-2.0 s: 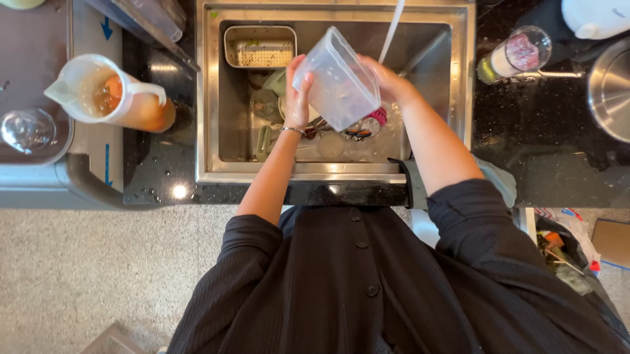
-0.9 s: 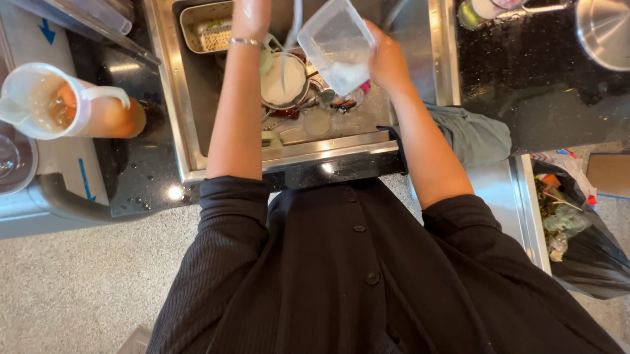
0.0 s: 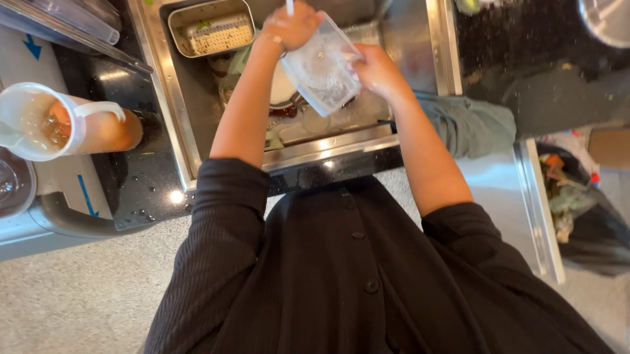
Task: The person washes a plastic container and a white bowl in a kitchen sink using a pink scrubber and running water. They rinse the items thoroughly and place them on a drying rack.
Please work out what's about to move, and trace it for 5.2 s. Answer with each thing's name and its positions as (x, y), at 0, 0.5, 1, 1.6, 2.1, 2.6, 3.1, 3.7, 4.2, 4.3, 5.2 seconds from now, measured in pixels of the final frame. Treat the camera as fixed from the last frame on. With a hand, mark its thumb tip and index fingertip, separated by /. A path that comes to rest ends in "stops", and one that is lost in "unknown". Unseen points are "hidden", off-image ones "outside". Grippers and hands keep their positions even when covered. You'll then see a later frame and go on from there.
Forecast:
clear plastic container: (323, 65) (270, 64) (251, 69) (309, 56) (345, 50) (306, 46) (278, 56) (285, 48) (344, 29) (338, 29) (283, 50)
left hand: (318, 18)/(312, 16) (275, 89)/(222, 43) (269, 105)/(207, 75) (266, 43)/(269, 45) (348, 2)/(329, 8) (281, 54)/(277, 39) (294, 80)/(258, 52) (297, 73)/(268, 28) outside outside/(307, 1) (263, 62)/(263, 63)
right hand: (352, 61)/(342, 46) (324, 13)/(315, 31) outside/(287, 13) (345, 43)/(331, 34) (362, 74)/(371, 29) (346, 3)/outside (247, 11)/(263, 9) (304, 39)/(302, 11) (367, 33)/(381, 7) (361, 35)/(377, 7) (282, 33)/(276, 28)

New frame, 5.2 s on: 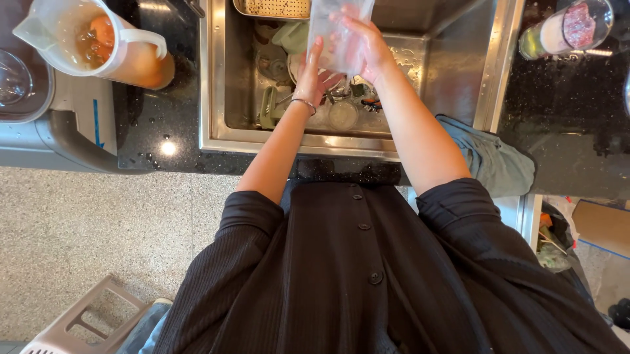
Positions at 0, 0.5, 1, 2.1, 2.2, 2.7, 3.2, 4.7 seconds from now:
clear plastic container: (340, 34) (344, 32) (338, 32) (370, 37) (367, 38) (316, 71) (332, 57) (335, 44)
left hand: (318, 41)/(312, 42) (321, 42)/(321, 42) (327, 50)/(326, 53) (373, 24)/outside (356, 27)/outside (295, 70)/(273, 37) (299, 58)/(289, 25) (295, 45)/(319, 46)
right hand: (347, 17)/(340, 10) (347, 25)/(344, 21) (324, 5)/(332, 7) (443, 56)/(439, 45) (444, 55)/(446, 35) outside/(357, 13) (385, 23)/(361, 27) unknown

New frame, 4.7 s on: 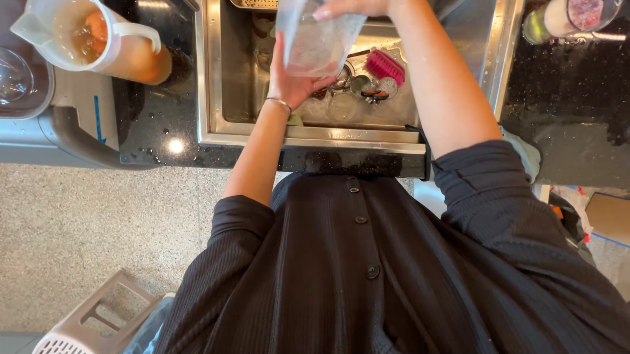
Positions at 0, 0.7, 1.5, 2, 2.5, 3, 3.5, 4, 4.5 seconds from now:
clear plastic container: (318, 34) (391, 24) (314, 21) (308, 23) (365, 13) (404, 8) outside (369, 5) outside
left hand: (276, 37)/(304, 38) outside (277, 16)/(278, 7) (256, 51)/(280, 40) outside outside outside outside outside

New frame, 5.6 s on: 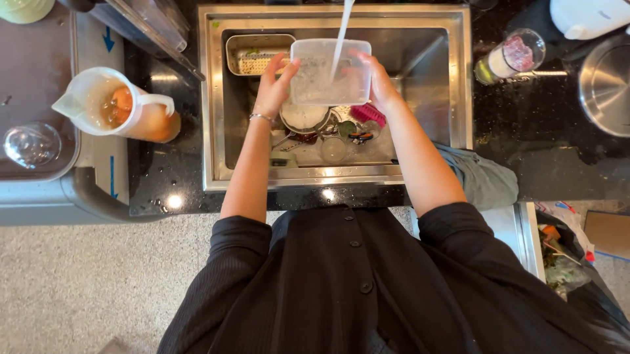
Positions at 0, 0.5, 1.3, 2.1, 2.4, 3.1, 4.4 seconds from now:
clear plastic container: (331, 72) (296, 103) (361, 78) (281, 89) (265, 79) (269, 64) (389, 98)
left hand: (294, 64)/(286, 58) (266, 89)/(270, 113) (358, 52)/(343, 46) (265, 80)/(244, 78) (273, 99)/(225, 62) (287, 109)/(253, 55) (299, 99)/(290, 123)
right hand: (360, 56)/(347, 51) (300, 79)/(298, 58) (403, 65)/(376, 68) (301, 26)/(306, 46) outside/(326, 7) outside (387, 122)/(427, 85)

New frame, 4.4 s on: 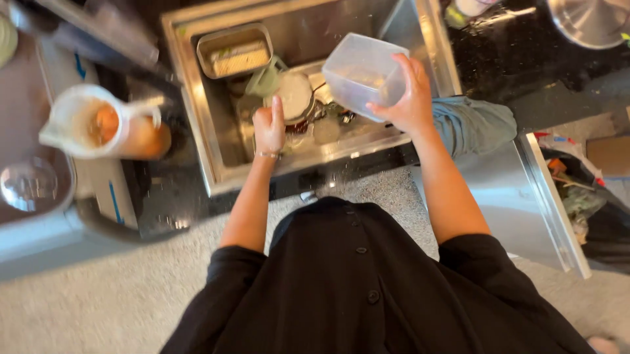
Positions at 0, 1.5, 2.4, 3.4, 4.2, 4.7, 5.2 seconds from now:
clear plastic container: (365, 77) outside outside outside hidden hidden hidden
left hand: (280, 97)/(278, 124) outside outside outside (144, 297)/(150, 281) (247, 178)/(252, 163) (342, 109)/(343, 99)
right hand: (373, 102)/(405, 55) outside outside outside (222, 268)/(226, 263) (297, 190)/(299, 188) (413, 107)/(426, 99)

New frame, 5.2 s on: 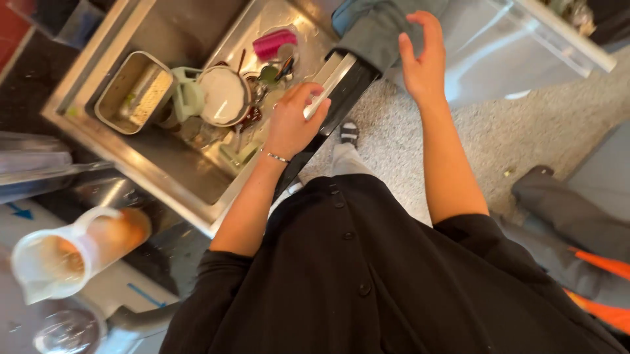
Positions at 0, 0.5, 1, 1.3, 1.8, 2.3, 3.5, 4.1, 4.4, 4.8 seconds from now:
grey-blue towel: (379, 28) outside outside outside (334, 99) (342, 97) stops
white scalloped bowl: (222, 95) (222, 95) (222, 95) (222, 95) (222, 95) (222, 95) (252, 50) (259, 25) (301, 8) outside
left hand: (328, 101)/(321, 89) (409, 12)/outside (414, 29)/outside (385, 83)/(365, 19) (321, 162)/(303, 109) (296, 75)/(285, 73) (267, 60)/(264, 60) (280, 40)/(279, 46) (329, 41)/(325, 40) (283, 26)/(283, 21)
right hand: (398, 39)/(408, 19) outside outside (391, 14)/outside (360, 73)/(362, 47) (345, 40)/(347, 33) (332, 27)/(331, 24) (314, 3)/(300, 7) (318, 2)/outside outside

